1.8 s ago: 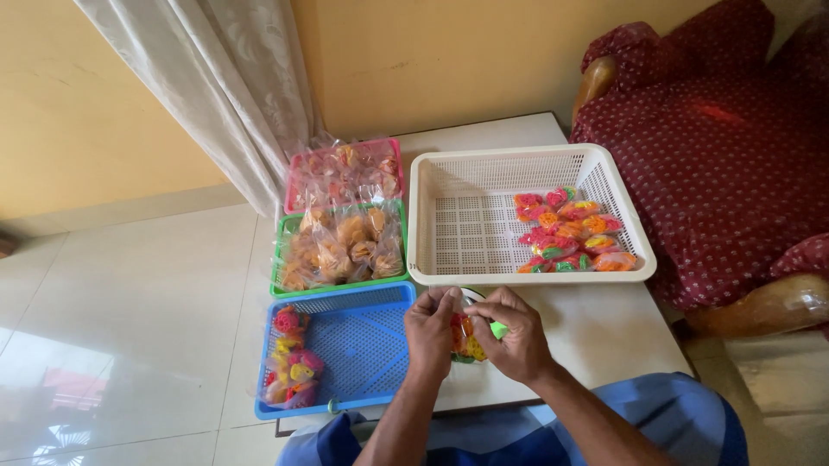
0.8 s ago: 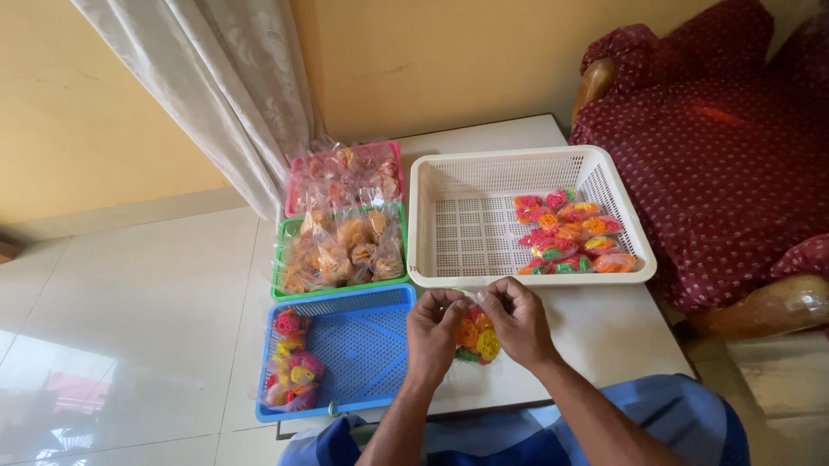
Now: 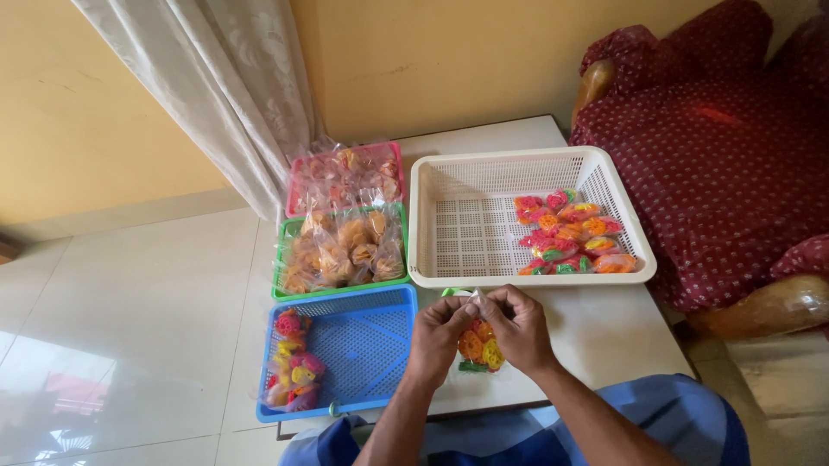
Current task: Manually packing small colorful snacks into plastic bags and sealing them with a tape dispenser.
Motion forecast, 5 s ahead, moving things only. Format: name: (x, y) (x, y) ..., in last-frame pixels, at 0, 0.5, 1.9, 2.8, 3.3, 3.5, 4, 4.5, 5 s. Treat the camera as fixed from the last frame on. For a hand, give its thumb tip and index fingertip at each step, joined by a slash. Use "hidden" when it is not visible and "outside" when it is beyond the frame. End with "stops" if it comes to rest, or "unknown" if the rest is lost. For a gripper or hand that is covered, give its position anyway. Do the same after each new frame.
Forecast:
clear bag of red, orange and yellow snacks: (478, 342) (477, 345) (486, 343) (476, 328) (477, 317) (474, 316) (473, 316) (464, 310) (469, 310)
left hand: (474, 306)/(478, 309) (469, 303)/(473, 308) (475, 311)/(472, 305) (472, 320)/(481, 305) (468, 300)/(475, 292) (467, 300)/(474, 292) (463, 297)/(470, 290) (452, 293)/(459, 288) (456, 295)/(463, 291)
right hand: (480, 302)/(481, 311) (475, 302)/(472, 303) (483, 314)/(482, 317) (492, 322)/(476, 308) (498, 295)/(496, 285) (477, 301)/(484, 290) (475, 296)/(476, 292) (519, 300)/(513, 299) (499, 319)/(505, 321)

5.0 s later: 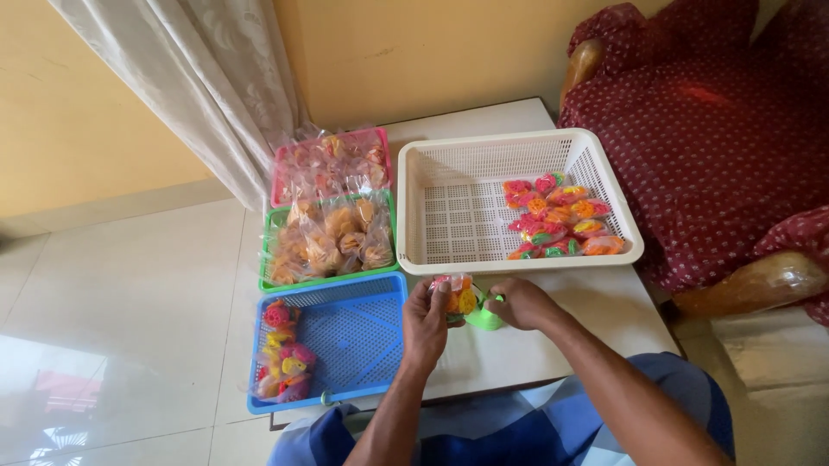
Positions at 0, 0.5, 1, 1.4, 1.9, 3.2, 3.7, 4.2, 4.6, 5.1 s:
left hand: (443, 281)/(450, 277) (445, 282)/(451, 277) (446, 284)/(452, 279) (445, 282)/(451, 278) (446, 283)/(452, 278) (439, 282)/(446, 275) (444, 284)/(446, 273) (447, 287)/(448, 270) (455, 294)/(454, 280) (459, 298)/(458, 281)
right hand: (487, 304)/(494, 306) (488, 303)/(494, 311) (490, 301)/(494, 309) (495, 299)/(499, 309) (507, 306)/(511, 319) (503, 315)/(507, 322) (487, 303)/(488, 312) (463, 293)/(463, 301) (464, 293)/(467, 300) (461, 293)/(463, 308)

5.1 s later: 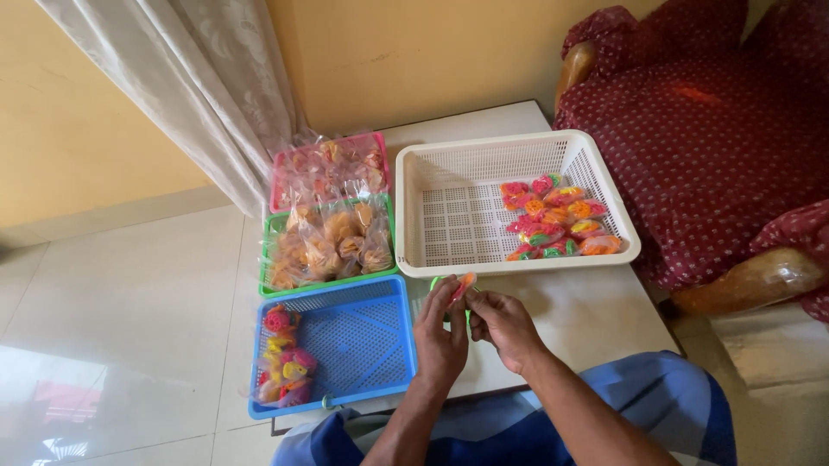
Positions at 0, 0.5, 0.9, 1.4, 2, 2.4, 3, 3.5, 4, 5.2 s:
clear bag of red, orange and yellow snacks: (461, 290) (456, 292) (454, 294) (471, 298) (516, 256) (536, 202) (566, 179) stops
left hand: (461, 297)/(460, 280) (449, 294)/(457, 284) (435, 287)/(446, 282) (460, 294)/(465, 283) (507, 266)/(503, 246) (531, 218)/(516, 200) (560, 225)/(560, 212) (532, 241)/(538, 225) (445, 303)/(455, 291) (262, 350)/(274, 334)
right hand: (463, 293)/(465, 307) (461, 295)/(472, 310) (468, 308)/(479, 297) (471, 302)/(470, 291) (515, 269)/(503, 233) (534, 213)/(525, 201) (578, 190)/(569, 181) (554, 202)/(550, 186) (457, 275)/(450, 263) (299, 359)/(316, 362)

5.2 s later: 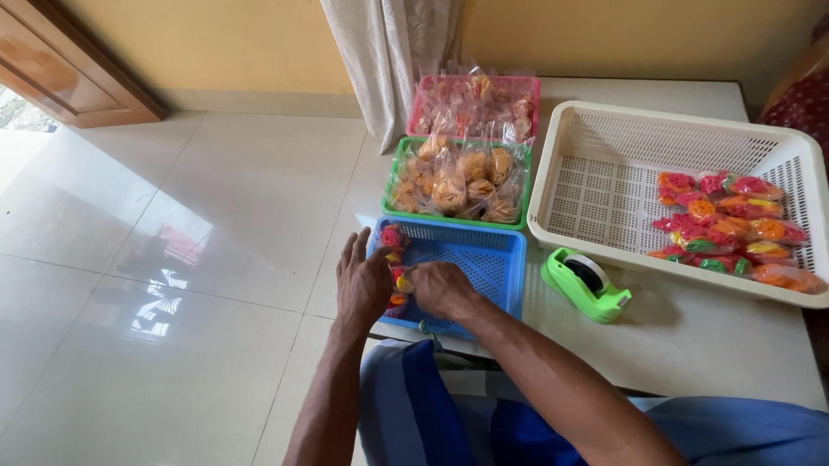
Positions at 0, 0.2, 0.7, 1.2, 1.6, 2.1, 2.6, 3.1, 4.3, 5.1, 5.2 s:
clear bag of pink, yellow and green snacks: (402, 281) (412, 283) (486, 272) (570, 278) (585, 281) (580, 285) (596, 306) (579, 291) (568, 297) stops
left hand: (382, 263)/(394, 252) (391, 260)/(401, 249) (453, 291)/(460, 233) (585, 303)/(585, 276) (605, 310)/(598, 280) (590, 289)/(587, 273) (603, 292)/(603, 278) (570, 263)/(573, 266) (580, 264)/(569, 267) (586, 264)/(578, 263) (574, 265)/(570, 269)
right hand: (406, 283)/(418, 290) (421, 276)/(421, 282) (501, 263)/(490, 263) (630, 271)/(605, 263) (625, 287)/(608, 270) (611, 288)/(603, 298) (625, 273)/(637, 300) (604, 275)/(611, 244) (595, 268)/(597, 264) (594, 259)/(586, 262) (598, 258)/(586, 263)

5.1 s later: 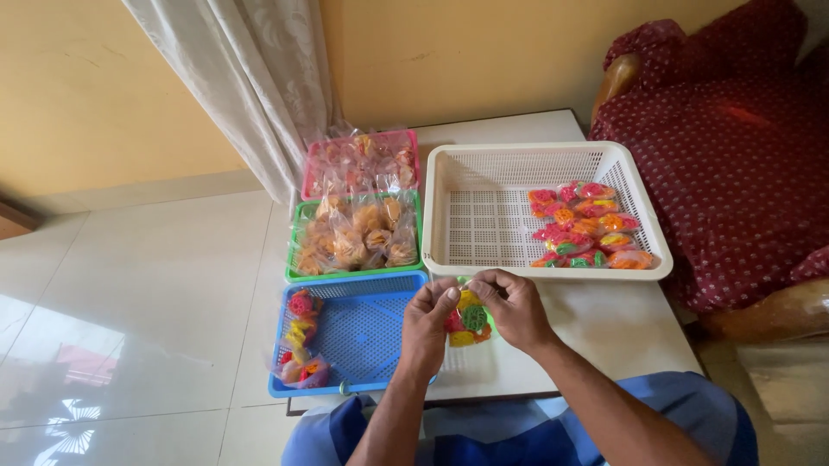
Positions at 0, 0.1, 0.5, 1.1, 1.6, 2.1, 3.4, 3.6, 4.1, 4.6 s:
clear bag of pink, yellow and green snacks: (468, 318) (467, 321) (466, 323) (460, 331) (464, 338) (471, 329) (471, 339) (475, 339) stops
left hand: (462, 286)/(459, 287) (455, 290)/(455, 294) (453, 287)/(452, 292) (443, 283)/(447, 293) (460, 286)/(461, 294) (462, 300)/(458, 296) (458, 295)/(464, 305) (462, 295)/(466, 301) (463, 303)/(467, 296) (474, 305)/(465, 296)
right hand: (472, 280)/(468, 284) (474, 279)/(466, 286) (463, 293)/(462, 294) (463, 305)/(459, 300) (455, 311)/(453, 284) (470, 287)/(469, 284) (458, 299)/(457, 292) (465, 296)/(463, 290) (476, 295)/(468, 293) (479, 305)/(473, 305)

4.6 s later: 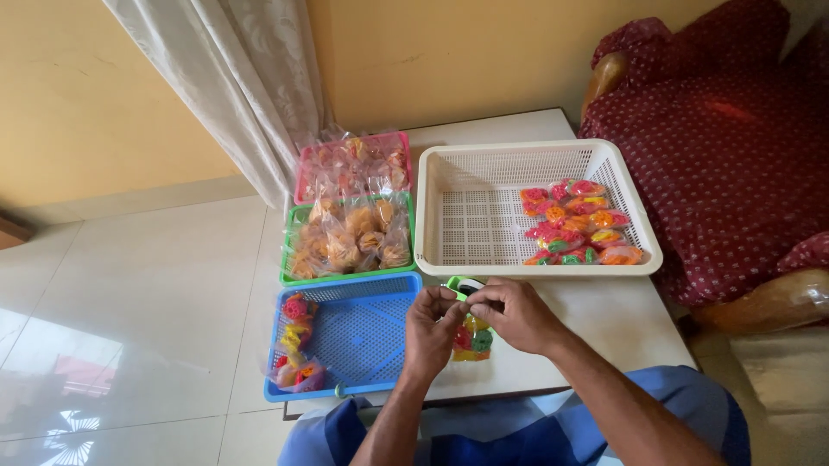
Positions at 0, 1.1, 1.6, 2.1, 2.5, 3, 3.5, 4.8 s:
clear bag of pink, yellow and green snacks: (471, 335) (477, 331) (468, 321) (470, 321) (461, 317) stops
left hand: (467, 305)/(458, 295) (469, 302)/(478, 304) (464, 299)/(466, 307) (463, 302)/(469, 303) (452, 296)/(456, 295) stops
right hand: (471, 304)/(466, 305) (491, 310)/(476, 305) (490, 296)/(488, 285) (493, 280)/(483, 288) (525, 300)/(520, 299) (508, 304)/(506, 311) (509, 301)/(509, 311) (515, 313)/(520, 323)

